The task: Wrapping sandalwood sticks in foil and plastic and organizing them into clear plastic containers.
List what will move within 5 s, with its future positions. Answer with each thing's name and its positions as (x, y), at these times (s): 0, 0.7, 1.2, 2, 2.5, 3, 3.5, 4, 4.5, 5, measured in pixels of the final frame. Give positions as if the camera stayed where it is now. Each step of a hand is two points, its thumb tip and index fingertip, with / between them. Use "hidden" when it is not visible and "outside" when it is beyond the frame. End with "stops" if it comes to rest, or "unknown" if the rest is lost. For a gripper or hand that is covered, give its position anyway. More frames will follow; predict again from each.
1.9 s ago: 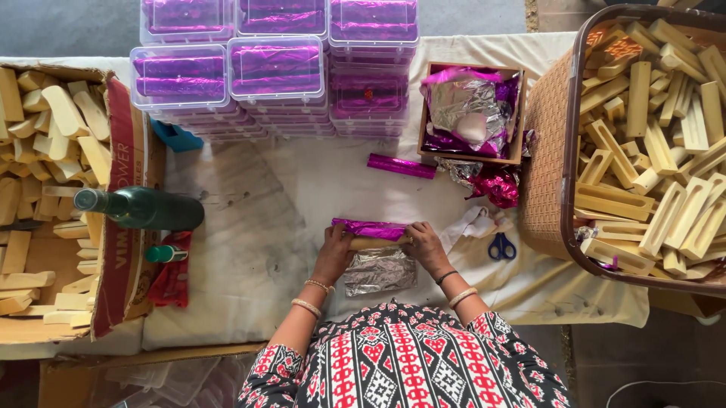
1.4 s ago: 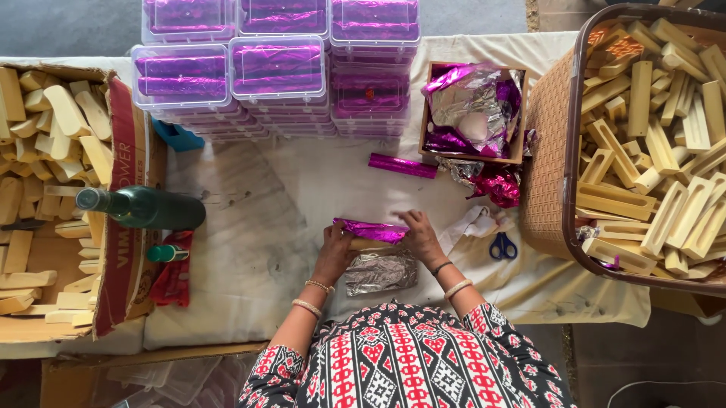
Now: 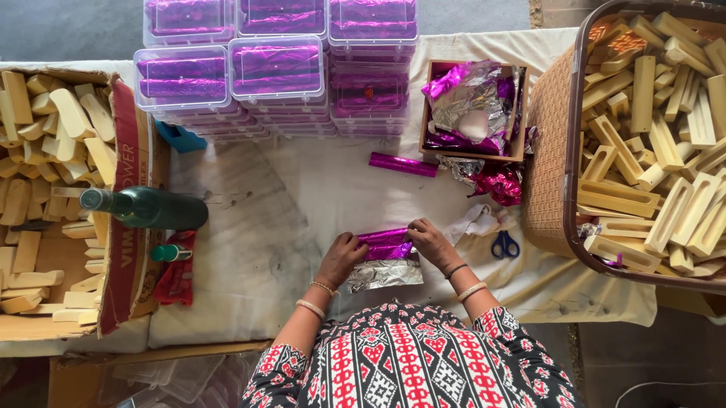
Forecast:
sandalwood stick in magenta foil: (383, 248) (380, 248) (384, 245) (382, 245) (384, 242) (384, 237) (384, 228) stops
left hand: (359, 256)/(364, 247) (350, 261)/(357, 251) (357, 253)/(360, 240) (360, 258)/(359, 231) (359, 251)/(362, 230) (357, 247)/(363, 226) (360, 235)/(363, 213) stops
right hand: (412, 239)/(409, 237) (412, 246)/(411, 241) (414, 242)/(411, 236) (417, 246)/(412, 240) (408, 249)/(413, 240) (403, 237)/(400, 220) (409, 232)/(404, 212) (415, 242)/(400, 229) (412, 243)/(402, 232) (418, 244)/(404, 234)

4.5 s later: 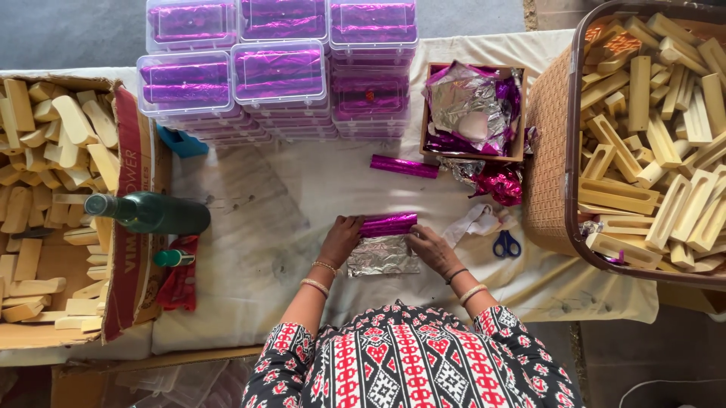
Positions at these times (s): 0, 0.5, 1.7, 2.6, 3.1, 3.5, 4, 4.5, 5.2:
left hand: (360, 236)/(364, 216) (360, 236)/(363, 217) (368, 268)/(362, 222) (353, 213)/(354, 208) (354, 223)/(358, 213) (355, 238)/(361, 226) (357, 233)/(356, 226) stops
right hand: (413, 246)/(403, 236) (418, 248)/(405, 238) (410, 223)/(405, 216) (414, 217)/(406, 208) (407, 222)/(402, 213) (411, 233)/(406, 225) (418, 237)/(408, 229) (416, 236)/(409, 229) (409, 230)/(410, 229)

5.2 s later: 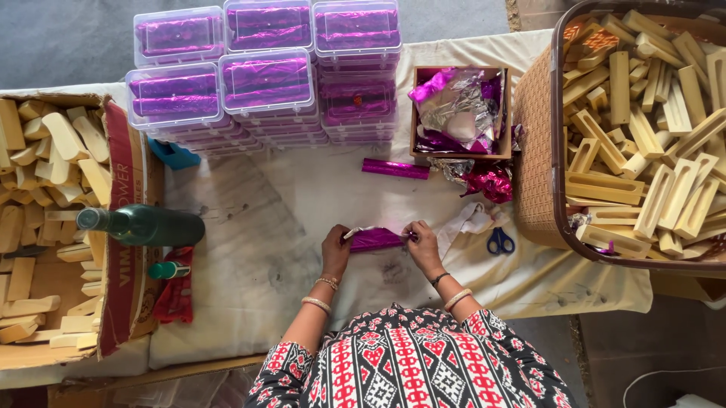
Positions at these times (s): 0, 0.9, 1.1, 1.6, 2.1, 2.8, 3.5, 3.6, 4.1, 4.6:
sandalwood stick in magenta foil: (375, 239) (377, 241) (379, 242) (376, 242) (379, 242) (379, 246) (386, 240) (387, 237) (389, 219) (394, 192)
left hand: (350, 237)/(348, 233) (347, 234)/(348, 228) (358, 242)/(358, 235) (369, 254)/(379, 236) (371, 254)/(379, 237) (370, 255)/(378, 237) (376, 253)/(374, 235) (378, 248)/(371, 231) (374, 222)/(366, 210) (379, 195)/(364, 183)
right hand: (404, 235)/(405, 233) (407, 234)/(408, 229) (406, 233)/(408, 229) (404, 235)/(409, 230) (406, 230)/(413, 224) (393, 252)/(386, 236) (396, 250)/(396, 233) (397, 248)/(399, 232) (404, 223)/(407, 214) (407, 195)/(425, 190)

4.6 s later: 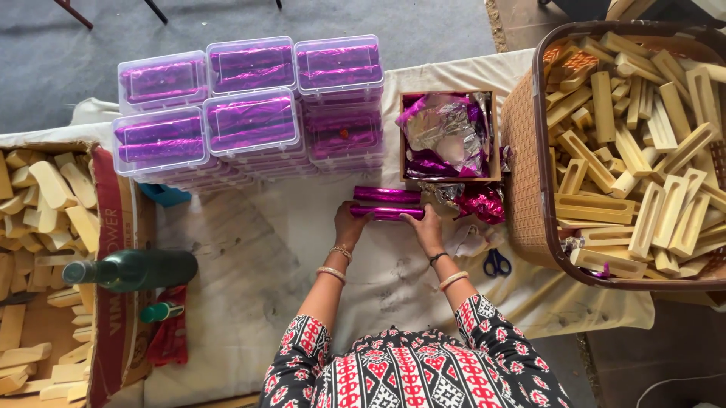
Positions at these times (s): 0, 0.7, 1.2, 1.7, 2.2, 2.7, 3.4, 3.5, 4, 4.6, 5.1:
sandalwood stick in magenta foil: (387, 212) (388, 208) (379, 224) stops
clear plastic container with hinged lid: hidden hidden hidden hidden hidden hidden hidden hidden outside (368, 287) (369, 296)
small white cloth: (467, 241) (467, 241) (467, 241) (467, 241) (467, 241) (467, 241) (467, 241) (467, 241) (472, 255) (374, 266) (390, 285)
left hand: (372, 214)/(357, 203) (373, 212)/(353, 198) (319, 263)/(305, 257) outside outside outside outside outside outside (358, 283)/(360, 270) (347, 285)/(351, 268)
right hand: (401, 214)/(418, 208) (401, 210)/(428, 202) (424, 258)/(431, 255) (425, 260)/(430, 256) (426, 261)/(430, 257) (429, 270)/(432, 265) (436, 275)/(438, 268) (436, 276)/(438, 269) (451, 268)/(461, 256) (375, 302)/(367, 278) (381, 334)/(379, 303)

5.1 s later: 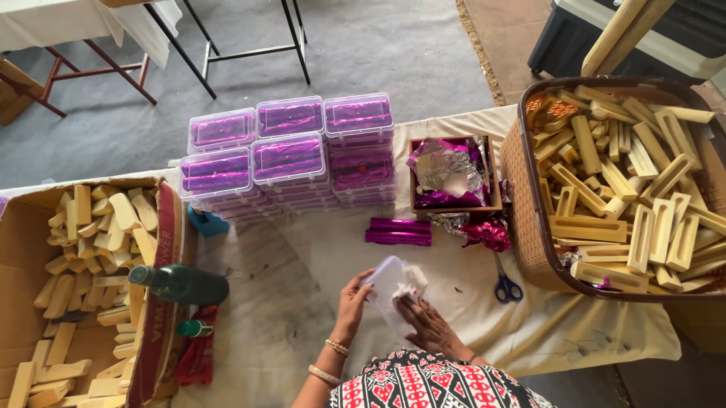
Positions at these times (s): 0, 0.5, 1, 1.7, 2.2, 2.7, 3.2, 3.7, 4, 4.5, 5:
clear plastic container with hinged lid: (391, 295) (400, 303) (399, 298) (392, 299) (395, 302) (385, 275) (356, 231) stops
small white cloth: (411, 283) (409, 299) (406, 328) (403, 326) (421, 301) (408, 307) (468, 263) (475, 259) stops
left hand: (372, 285)/(375, 271) (380, 292)/(387, 287) (383, 283)/(375, 268) (392, 295)/(377, 272) (351, 277)/(360, 263) (355, 300)/(347, 289) (322, 278)/(325, 266) (360, 282)/(362, 263) (383, 256)/(391, 239) (380, 236)/(382, 228) (380, 243)/(383, 228)
right hand: (403, 332)/(400, 300) (409, 280)/(394, 283) (416, 301)/(397, 303) (403, 323)/(393, 312) (420, 293)/(414, 288) (407, 290)/(410, 289) (452, 267)/(458, 253) (423, 245)/(424, 228) (424, 243)/(427, 226) (427, 244)/(431, 228) (430, 248)/(432, 231)

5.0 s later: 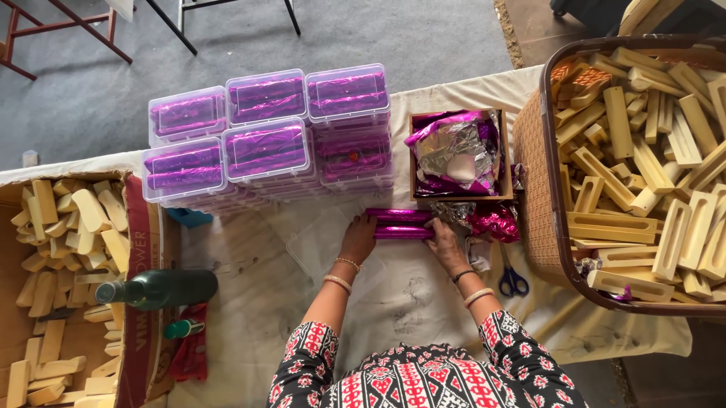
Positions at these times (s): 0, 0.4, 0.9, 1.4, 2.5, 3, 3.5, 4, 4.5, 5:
sandalwood stick in magenta foil: (403, 232) (403, 232) (404, 234) (400, 238) (353, 272) (351, 272) (350, 273) (357, 274) (355, 270) (354, 268)
clear plastic container with hinged lid: (329, 249) (329, 249) (329, 249) (329, 249) (333, 271) (337, 268) stops
left hand: (371, 235)/(373, 219) (371, 234)/(376, 221) (372, 239)/(375, 226) (365, 254)/(353, 239) (350, 318)/(352, 309) (350, 321)/(353, 311) (354, 311)/(351, 303) (346, 290)/(345, 273) stops
right hand: (425, 240)/(427, 223) (422, 239)/(422, 222) (428, 242)/(425, 225) (429, 244)/(424, 228) (375, 265)/(368, 256) (376, 269)/(365, 257) (372, 266)/(366, 258) (375, 268)/(364, 258) (373, 266)/(363, 254) (373, 266)/(374, 253)

